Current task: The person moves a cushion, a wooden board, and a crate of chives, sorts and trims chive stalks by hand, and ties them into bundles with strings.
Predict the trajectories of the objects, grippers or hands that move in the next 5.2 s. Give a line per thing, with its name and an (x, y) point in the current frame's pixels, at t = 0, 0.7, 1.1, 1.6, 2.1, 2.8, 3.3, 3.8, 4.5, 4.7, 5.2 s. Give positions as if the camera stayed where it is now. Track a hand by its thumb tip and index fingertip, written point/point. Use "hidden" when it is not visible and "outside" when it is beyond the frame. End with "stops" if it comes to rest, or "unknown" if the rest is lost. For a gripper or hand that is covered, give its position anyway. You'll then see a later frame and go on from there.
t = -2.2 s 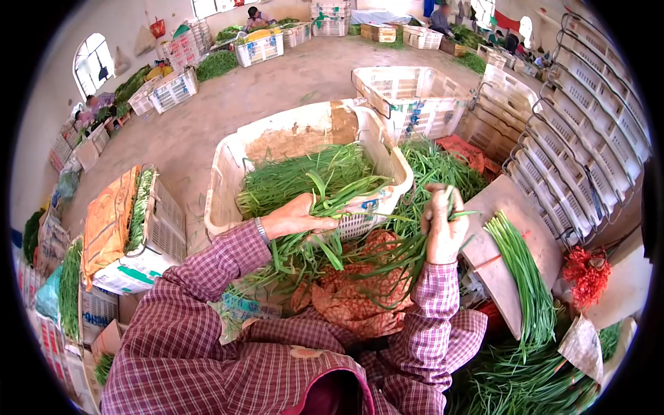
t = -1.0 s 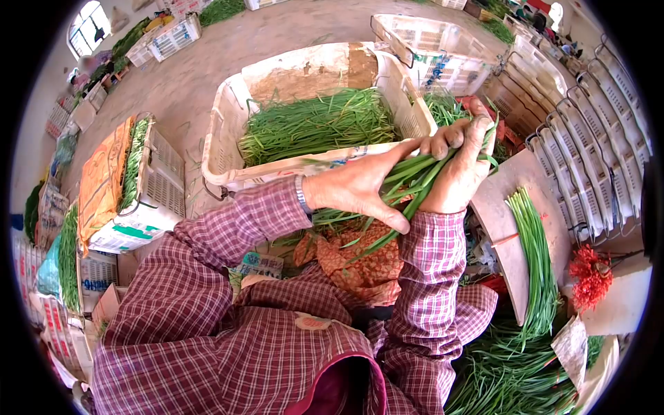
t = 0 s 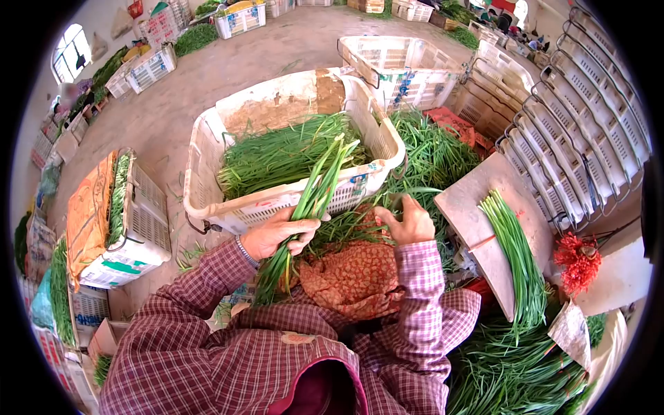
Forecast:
left hand: (317, 225)/(326, 223) (322, 226)/(329, 220) (310, 221)/(316, 214) (319, 232)/(320, 232) (307, 217)/(314, 219) (308, 212)/(318, 217) (313, 210)/(322, 201) (310, 206)/(321, 212) (328, 216)/(335, 196) (326, 202)/(332, 186) (329, 192)/(331, 180)
right hand: (376, 209)/(397, 200) (353, 193)/(367, 182) (439, 186)/(435, 178) (362, 185)/(372, 174) (380, 181)/(383, 170) (340, 187)/(330, 185) (355, 176)/(339, 173) (409, 180)/(397, 175) (352, 164)/(351, 161) (362, 164)/(357, 159) (362, 167)/(348, 168)

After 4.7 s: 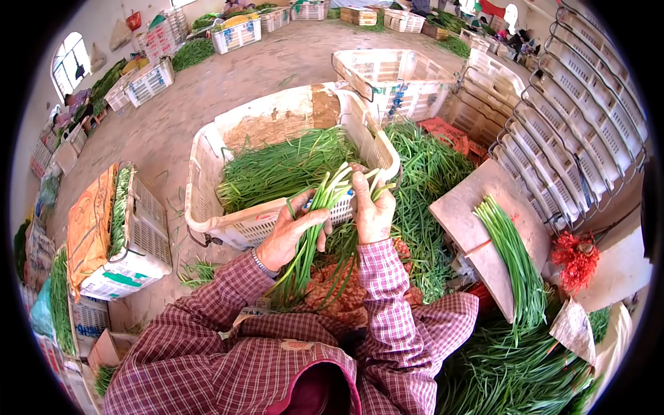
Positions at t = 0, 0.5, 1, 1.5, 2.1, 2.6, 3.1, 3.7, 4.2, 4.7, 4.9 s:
small bunch of green chives: (312, 224) (313, 224) (282, 214) (310, 198) (304, 201) (333, 220) (343, 220) (355, 226) (389, 190) (568, 238) (557, 245)
left hand: (324, 212)/(329, 197) (327, 203)/(329, 191) (285, 177)/(291, 182) (337, 177)/(347, 175) (331, 183)/(336, 187) (346, 187)/(349, 200) (353, 190)/(360, 182) (363, 223)/(371, 199) (372, 120)/(382, 145) (440, 121)/(447, 136) (519, 177)/(518, 181)
right hand: (357, 176)/(352, 171) (358, 178)/(344, 180) (469, 185)/(455, 181) (405, 173)/(392, 173) (391, 193)/(386, 185) (360, 184)/(359, 184) (358, 183)/(355, 182) (354, 189)/(364, 176) (383, 207)/(404, 178) (556, 224)/(564, 221) (540, 228)/(546, 226)

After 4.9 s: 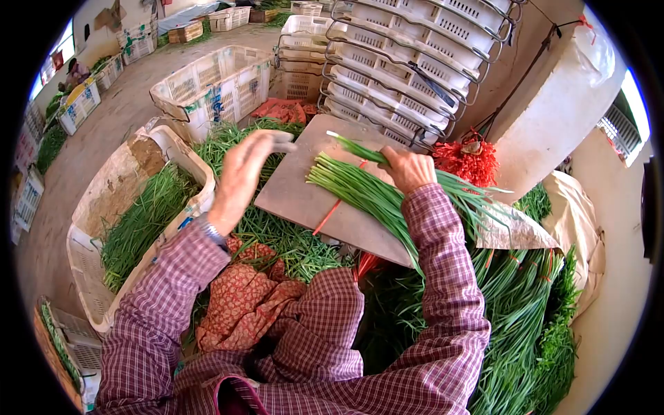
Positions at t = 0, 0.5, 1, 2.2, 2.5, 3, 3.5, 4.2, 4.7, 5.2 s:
small bunch of green chives: (415, 169) (386, 183) hidden hidden hidden hidden hidden hidden hidden hidden
single thin chive stalk: hidden hidden hidden hidden hidden (407, 164) (421, 158) (442, 163) (464, 168) (449, 193)
left hand: (269, 138)/(287, 138) (371, 171)/(370, 156) (374, 183)/(375, 171) unknown
right hand: (380, 163)/(388, 156) (383, 186)/(377, 171) (460, 214)/(460, 214) (408, 190)/(411, 185) (411, 185)/(415, 182) (432, 156)/(435, 150) (441, 148)/(447, 144) (477, 136)/(470, 135) (519, 143)/(510, 138) (527, 162)/(521, 159)

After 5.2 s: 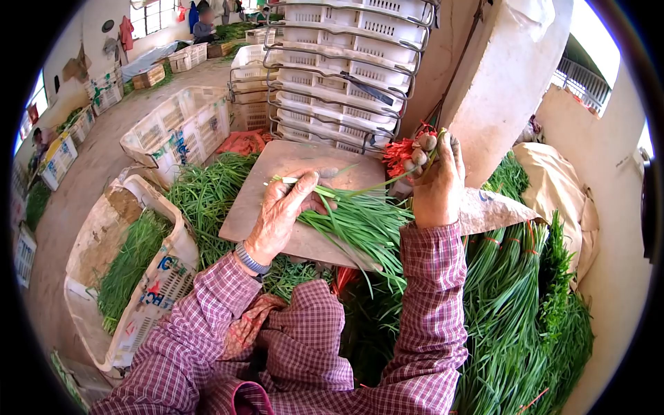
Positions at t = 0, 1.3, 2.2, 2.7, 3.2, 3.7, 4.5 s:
single thin chive stalk: (363, 190) (266, 227) hidden hidden hidden hidden hidden
left hand: (311, 176)/(328, 175) (266, 222)/(271, 213) (334, 198)/(334, 192) (336, 207)/(341, 198) stops
right hand: (447, 137)/(440, 136) (271, 232)/(284, 226) (378, 222)/(382, 217) (380, 238)/(377, 242) (388, 241)/(382, 238) (387, 210)/(394, 209) (383, 230)/(390, 207)

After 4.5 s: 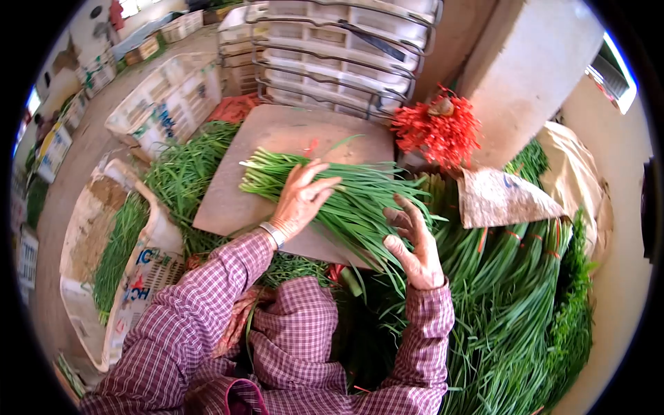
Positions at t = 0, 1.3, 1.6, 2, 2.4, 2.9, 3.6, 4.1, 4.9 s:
large bunch of untrimmed chives: hidden hidden hidden hidden hidden hidden (100, 237) (122, 227) (127, 223)
left hand: (329, 192)/(336, 180) (281, 157)/(280, 153) (251, 153)/(250, 148) (250, 157)/(239, 137) (231, 162)/(228, 138) (82, 268)/(89, 269) (110, 244)/(108, 239) (132, 221)/(121, 217) (133, 227)/(124, 221)
right hand: (386, 238)/(398, 200) (315, 160)/(317, 152) (312, 160)/(314, 152) (290, 168)/(297, 157) (298, 172)/(298, 158) (136, 213)/(141, 204) (129, 217)/(136, 217) (129, 217)/(132, 216) (129, 215)/(131, 214)

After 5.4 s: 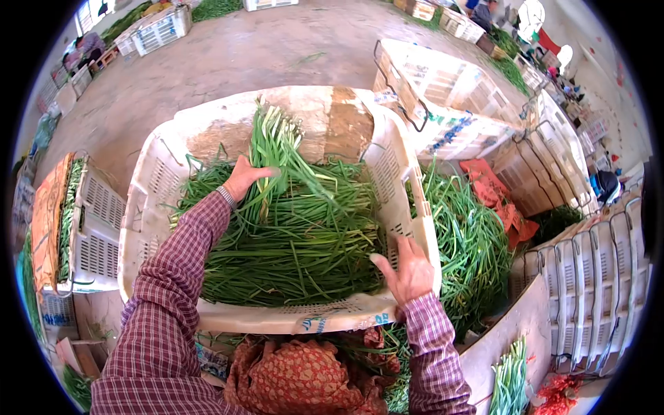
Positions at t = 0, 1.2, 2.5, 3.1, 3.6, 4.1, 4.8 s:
large bunch of untrimmed chives: (268, 166) outside (226, 407) (202, 391) (231, 413) (225, 363) (269, 396)
right hand: (377, 254)/(395, 240) outside outside/(400, 400) (372, 340)/(367, 333) outside/(348, 389) outside/(450, 402) outside

